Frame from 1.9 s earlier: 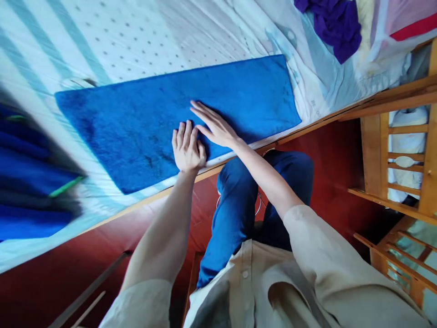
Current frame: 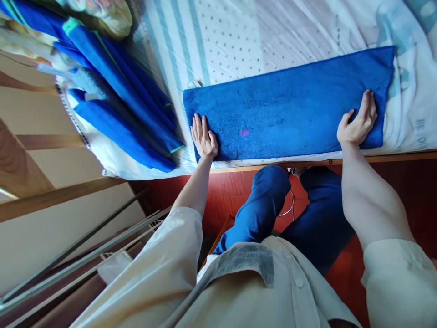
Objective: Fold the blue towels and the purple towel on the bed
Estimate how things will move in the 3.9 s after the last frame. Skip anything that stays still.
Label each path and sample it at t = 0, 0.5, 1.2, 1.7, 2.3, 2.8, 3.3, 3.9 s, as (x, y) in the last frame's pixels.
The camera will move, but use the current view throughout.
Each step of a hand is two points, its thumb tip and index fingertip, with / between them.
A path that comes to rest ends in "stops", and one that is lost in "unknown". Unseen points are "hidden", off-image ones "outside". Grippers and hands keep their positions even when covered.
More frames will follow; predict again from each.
left hand: (212, 129)/(203, 114) (206, 123)/(194, 114) (193, 72)/(183, 73) (238, 118)/(229, 99) (253, 124)/(251, 106) stops
right hand: (352, 112)/(365, 90) (350, 114)/(364, 90) (349, 114)/(362, 89) (350, 113)/(362, 89) (353, 112)/(366, 90) (361, 107)/(377, 88) (252, 112)/(251, 94) (351, 82)/(366, 59)

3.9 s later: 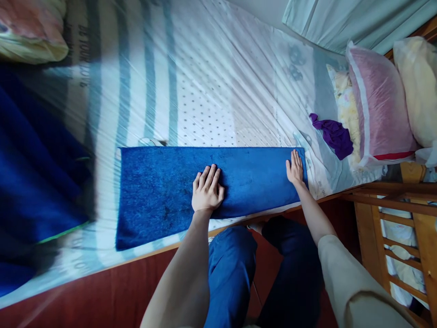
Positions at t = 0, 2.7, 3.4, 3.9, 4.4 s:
blue towel with a pink spot: (220, 184) (235, 178) (250, 203) outside hidden
left hand: (221, 185)/(221, 167) (237, 153)/(240, 148) (243, 136)/(245, 137) unknown

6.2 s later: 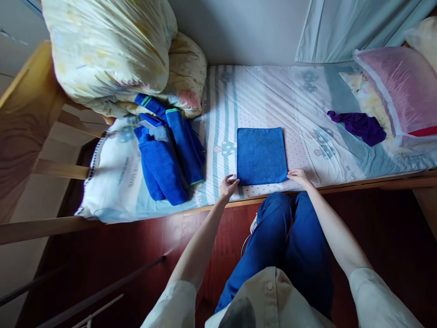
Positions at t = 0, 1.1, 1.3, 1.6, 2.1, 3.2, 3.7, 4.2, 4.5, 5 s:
blue towel with a pink spot: (262, 156) (264, 160) (265, 161) stops
left hand: (240, 180)/(235, 175) (241, 183)/(236, 181) (240, 188)/(236, 185) (239, 194)/(235, 192) (242, 194)/(236, 190) unknown
right hand: (285, 176)/(288, 175) (286, 184)/(289, 182) (287, 188)/(291, 184) (286, 190)/(291, 186) (285, 185)/(288, 182) (281, 143)/(278, 139) (269, 148)/(269, 138) (273, 160)/(275, 150) (274, 174)/(271, 165) (288, 184)/(290, 177)

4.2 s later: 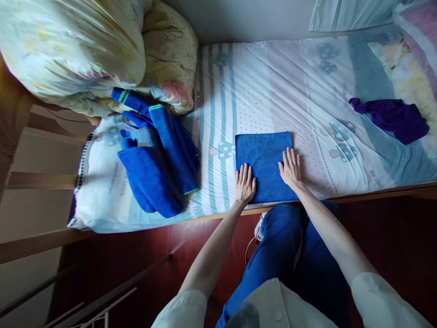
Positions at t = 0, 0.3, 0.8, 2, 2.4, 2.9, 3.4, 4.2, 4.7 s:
left hand: (254, 178)/(250, 164) (250, 193)/(247, 179) (238, 200)/(240, 189) (239, 191)/(241, 188) (240, 184)/(238, 185) (238, 191)/(236, 194) (234, 190)/(236, 198) (237, 189)/(237, 197) (238, 188)/(237, 196)
right hand: (279, 163)/(281, 150) (279, 181)/(277, 168) (296, 192)/(299, 182) (292, 193)/(290, 186) (294, 184)/(292, 181) (293, 187)/(297, 193) (293, 184)/(293, 185) (297, 188)/(296, 188) (297, 188)/(296, 191)

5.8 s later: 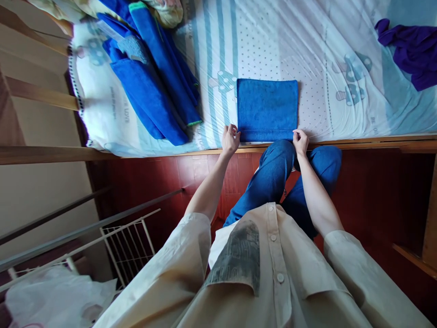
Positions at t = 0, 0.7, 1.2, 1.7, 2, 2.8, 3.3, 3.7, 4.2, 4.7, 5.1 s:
blue towel with a pink spot: (268, 110) (267, 110) (266, 108) (266, 116) (266, 115) (266, 115) (266, 114) (267, 115) (267, 112) (267, 116) (267, 122)
left hand: (238, 132)/(237, 130) (241, 141)/(248, 133) (241, 129)/(241, 129) (240, 128)/(236, 134) (239, 128)/(237, 135) (238, 131)/(236, 130) (247, 138)/(250, 125) (244, 133)/(251, 123) (239, 132)/(243, 124) (239, 123)/(237, 128) (239, 124)/(237, 131)
right hand: (294, 132)/(291, 131) (292, 136)/(290, 131) (293, 134)/(289, 128) (291, 130)/(292, 132) (292, 130)/(292, 131) (294, 129)/(295, 125) (284, 134)/(285, 127) (288, 137)/(283, 126) (288, 127)/(288, 123) (294, 123)/(293, 128) (295, 123)/(294, 129)

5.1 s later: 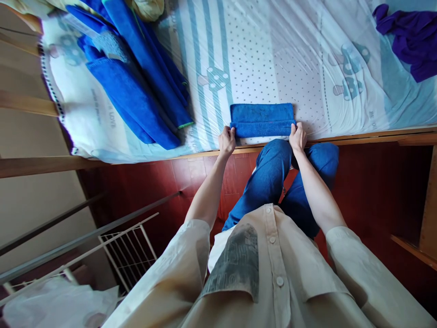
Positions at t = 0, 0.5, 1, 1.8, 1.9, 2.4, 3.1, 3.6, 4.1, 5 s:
blue towel with a pink spot: (263, 120) (262, 121) (263, 120) (261, 113) (262, 115) (260, 124) (262, 125) (252, 126) (224, 115) (161, 106)
left hand: (233, 124)/(232, 131) (233, 126)/(233, 130) (245, 138)/(245, 127) (237, 123)/(235, 112) (236, 117)/(232, 113) (231, 121)/(230, 120) (235, 124)/(233, 119) (236, 130)/(235, 122) (220, 131)/(203, 99) (193, 126)/(184, 120)
right hand: (292, 120)/(291, 126) (292, 122)/(290, 127) (283, 127)/(280, 128) (285, 119)/(285, 110) (285, 115)/(287, 111) (285, 117)/(290, 123) (287, 121)/(289, 111) (259, 133)/(251, 103) (211, 123)/(210, 111) (133, 115)/(136, 105)

